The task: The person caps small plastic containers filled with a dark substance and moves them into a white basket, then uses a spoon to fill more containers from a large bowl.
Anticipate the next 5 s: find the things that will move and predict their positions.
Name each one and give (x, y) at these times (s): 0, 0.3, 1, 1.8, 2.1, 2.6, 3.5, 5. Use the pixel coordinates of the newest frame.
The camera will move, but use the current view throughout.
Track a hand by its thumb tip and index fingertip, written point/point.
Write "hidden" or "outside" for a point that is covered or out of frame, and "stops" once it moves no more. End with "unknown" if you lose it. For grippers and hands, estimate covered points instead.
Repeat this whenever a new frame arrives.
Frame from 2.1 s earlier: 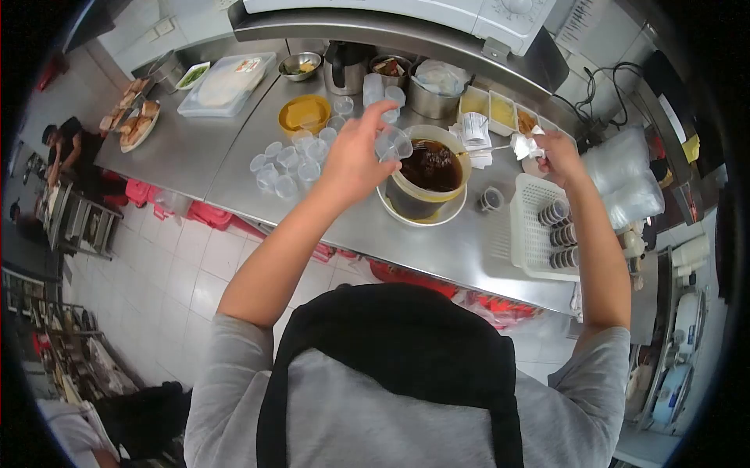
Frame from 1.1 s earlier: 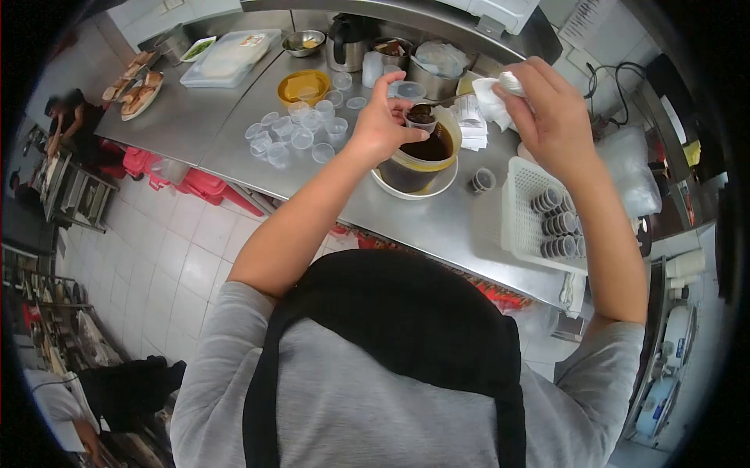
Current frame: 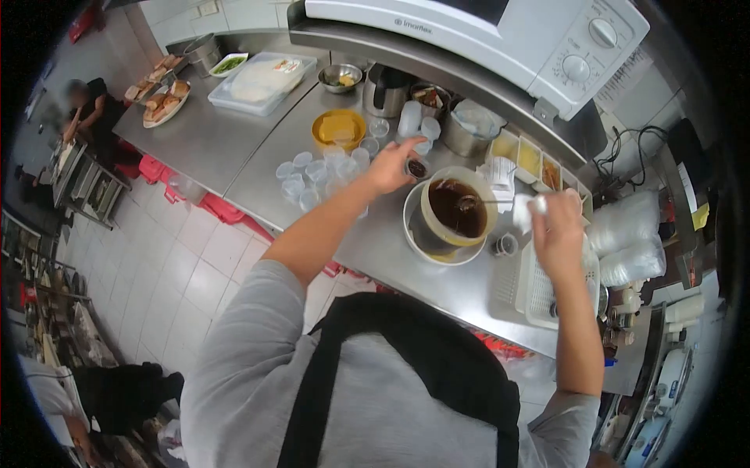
long metal spoon: (495, 202) (483, 186) (481, 215) (498, 213) (504, 209) (509, 185) (469, 148) (470, 198)
white paper napkin: (526, 211) (514, 199) (502, 214) (539, 215) (549, 217) (560, 183) (532, 171) (492, 200)
small clear lidded cup: (416, 168) (432, 170) stops
small clear lidded cup: hidden hidden (387, 169) (415, 178) (432, 176) (466, 192) (426, 167) (415, 171)
left hand: (412, 181)/(423, 140) (432, 180)/(442, 149) (396, 174)/(386, 171) (414, 197)/(419, 172) (432, 200)/(436, 150) (467, 216)/(467, 146) (432, 188)/(418, 120) (375, 153)/(376, 150)
right hand: (537, 208)/(543, 200) (517, 205)/(521, 192) (507, 204)/(516, 203) (543, 205)/(543, 213) (556, 207)/(557, 214) (568, 170)/(579, 176) (542, 165)/(552, 159) (498, 192)/(508, 195)

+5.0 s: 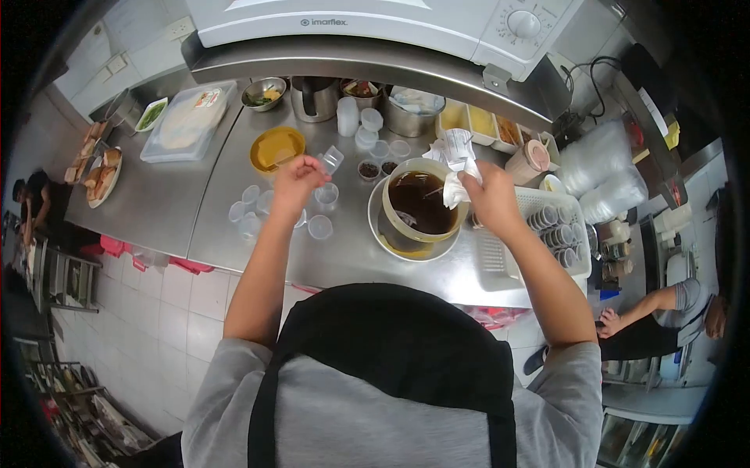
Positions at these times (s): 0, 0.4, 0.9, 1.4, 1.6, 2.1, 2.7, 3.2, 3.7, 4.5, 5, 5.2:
long metal spoon: (435, 191) (445, 193) (473, 186) (481, 193) (481, 196) (441, 184) (455, 191) (452, 198) (452, 206) (474, 185) (446, 211) (434, 193)
white paper napkin: (458, 186) (490, 181) (521, 178) (541, 182) (544, 199) (515, 186) (498, 196) (462, 197) (495, 191) (539, 177) (512, 222) (501, 197)
small clear lidded cup: (330, 160) (305, 178) (378, 190) (428, 189) (419, 189) (396, 185) (344, 156) (342, 146) stops
small clear lidded cup: hidden hidden hidden hidden hidden hidden hidden (325, 191) (340, 190) (424, 189) (399, 193) (390, 191)
left hand: (320, 171)/(321, 167) (326, 204)/(317, 204) (392, 221)/(387, 160) (446, 215)/(415, 145) (431, 217)/(397, 147) (406, 211)/(370, 141) (346, 165)/(337, 135) (332, 204)/(324, 199) (345, 212)/(329, 208) (436, 214)/(413, 154) (408, 220)/(384, 161) (399, 215)/(372, 155)
right hand: (463, 177)/(474, 176) (494, 172)/(492, 177) (526, 166)/(525, 172) (553, 173)/(558, 162) (551, 191)/(561, 179) (524, 177)/(533, 169) (507, 194)/(512, 182) (467, 194)/(471, 183) (498, 180)/(498, 188) (551, 167)/(555, 159) (515, 215)/(525, 207) (507, 189)/(516, 179)

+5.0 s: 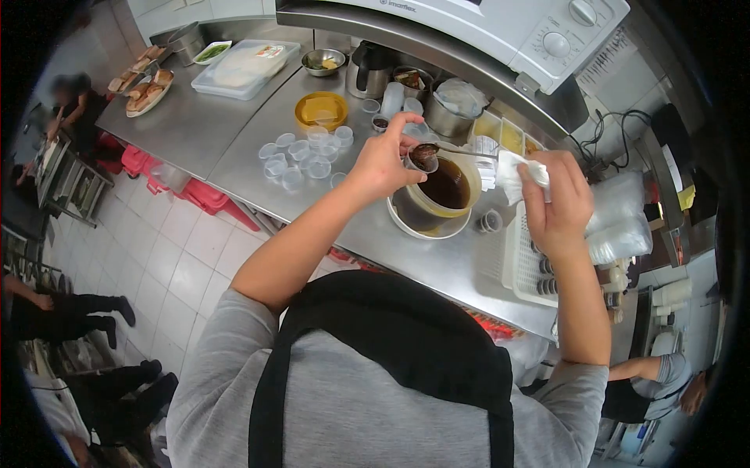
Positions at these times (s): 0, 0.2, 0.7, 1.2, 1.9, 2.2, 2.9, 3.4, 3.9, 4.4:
long metal spoon: (462, 152) (455, 144) (481, 133) (466, 155) (445, 176) (453, 181) (477, 187) (501, 181) (465, 169) (460, 189)
white paper napkin: (516, 174) (510, 160) (540, 156) (497, 170) (470, 170) (495, 176) (521, 188) (549, 186) (486, 172) (497, 176)
small clear lidded cup: (423, 159) (416, 155) (366, 146) (376, 143) stops
small clear lidded cup: hidden hidden hidden (338, 121) (323, 105) (309, 81) (365, 129) (392, 136) (305, 181) (336, 159)
left hand: (425, 180)/(418, 123) (418, 172)/(409, 116) (369, 155)/(363, 122) (342, 136)/(351, 121) (326, 106)/(323, 88) (312, 86)/(311, 66) (377, 137)/(370, 121) (402, 139)/(393, 128) (313, 188)/(309, 177) (344, 179)/(328, 136)
right hand: (520, 171)/(528, 162) (516, 154)/(525, 146) (551, 148)/(551, 149) (506, 170)/(511, 163) (476, 161)/(485, 163) (499, 167)/(496, 172) (528, 180)/(528, 188) (558, 177)/(553, 181) (491, 171)/(497, 161) (501, 168)/(500, 174)

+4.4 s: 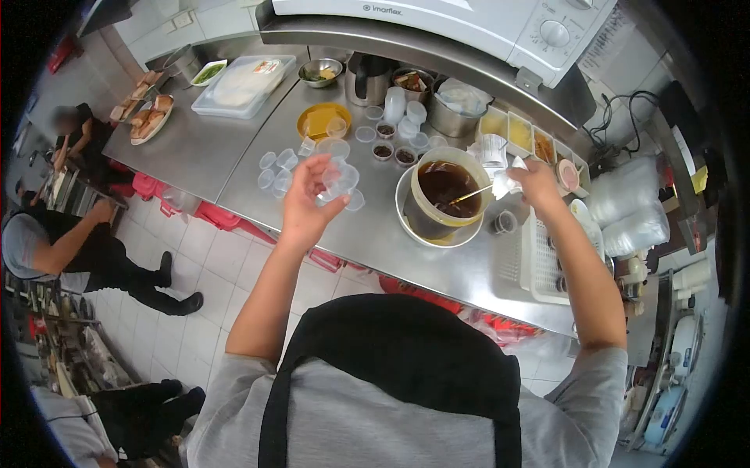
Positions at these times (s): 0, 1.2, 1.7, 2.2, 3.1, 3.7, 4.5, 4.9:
long metal spoon: (469, 195) (479, 151) (448, 154) (471, 111) (468, 171) (457, 183) (480, 191) (513, 162)
white paper napkin: (506, 179) (528, 156) (499, 169) (542, 136) (482, 176) (486, 176) (529, 189) (573, 160)
small clear lidded cup: (337, 179) (449, 166) (429, 159) (389, 149) (380, 172) stops
small clear lidded cup: (336, 126) (336, 126) (336, 126) (336, 126) (331, 121) (293, 187) (361, 148) (443, 167)
left hand: (348, 199)/(328, 157) (452, 188)/(440, 124) (432, 180)/(418, 115) (396, 169)/(373, 111) (335, 135)/(341, 119) (296, 187)/(297, 176) (368, 168)/(359, 146) (446, 187)/(444, 128)
right hand: (510, 170)/(509, 176) (538, 152)/(547, 139) (513, 172)/(515, 148) (552, 131)/(560, 121) (489, 178)/(493, 169) (492, 166)/(498, 172) (536, 181)/(532, 182) (580, 151)/(577, 158)

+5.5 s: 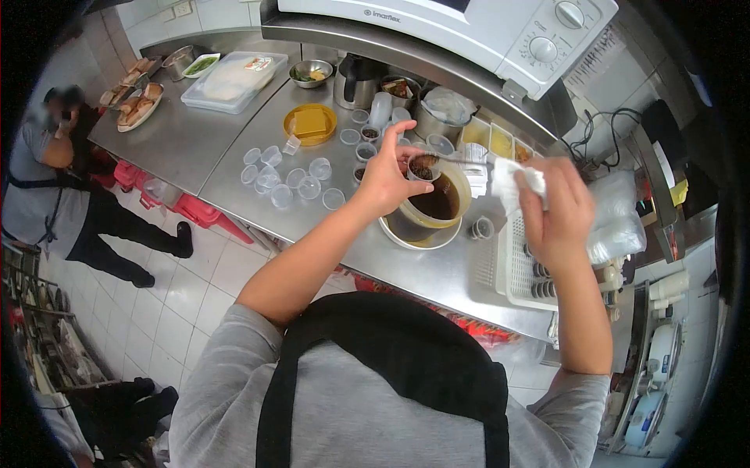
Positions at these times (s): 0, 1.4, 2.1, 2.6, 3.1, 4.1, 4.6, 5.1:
long metal spoon: (459, 161) (448, 181) (450, 203) (467, 198) (483, 167) (466, 157) (456, 182) (448, 185)
white paper napkin: (513, 183) (461, 185) (486, 200) (512, 203) (546, 176) (538, 184) (490, 186) (465, 180)
small clear lidded cup: (423, 170) (329, 147) stops
small clear lidded cup: hidden (307, 170) (336, 158) (386, 156) (437, 173) (409, 174) (337, 168) (337, 166)
left hand: (430, 187)/(412, 125) (329, 182)/(320, 172) (339, 174)/(327, 166) (392, 177)/(391, 134) (438, 191)/(434, 138) (413, 192)/(400, 136) (341, 181)/(332, 149) (302, 200)/(303, 189)
right hand: (520, 178)/(528, 166) (467, 192)/(468, 180) (488, 190)/(487, 198) (519, 193)/(517, 198) (552, 161)/(548, 166) (546, 176)/(553, 171) (498, 183)/(505, 174) (471, 174)/(479, 170)

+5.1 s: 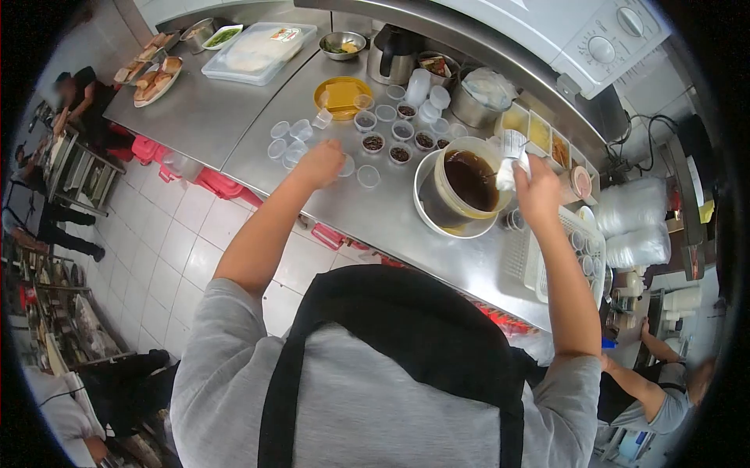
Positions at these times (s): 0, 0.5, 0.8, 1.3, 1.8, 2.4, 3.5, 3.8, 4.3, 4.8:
long metal spoon: (492, 175) (489, 184) (498, 187) (542, 168) (533, 162) (521, 140) (482, 172) (482, 179) (496, 188) (538, 159)
white paper napkin: (510, 172) (526, 180) (544, 190) (595, 183) (585, 197) (597, 175) (495, 169) (512, 176) (545, 193) (600, 169)
small clear lidded cup: (335, 165) (355, 131) (409, 128) (475, 159) (483, 162) (446, 149) (350, 141) stops
small clear lidded cup: (322, 119) (322, 119) (322, 119) (322, 119) (322, 119) (322, 119) (311, 90) (337, 112) (433, 138) (491, 164)
left hand: (333, 177)/(334, 166) (360, 146)/(359, 133) (410, 147)/(408, 123) (470, 180)/(478, 129) (487, 183)/(479, 126) (452, 168)/(434, 110) (309, 97)/(306, 98) (344, 120)/(337, 121) (435, 158)/(432, 122) (488, 183)/(488, 125)
right hand: (517, 167)/(524, 163) (530, 172)/(528, 174) (551, 182)/(548, 184) (602, 171)/(600, 176) (594, 191)/(604, 184) (607, 169)/(613, 165) (503, 164)/(510, 159) (517, 167)/(519, 170) (552, 186)/(549, 191) (607, 161)/(604, 159)

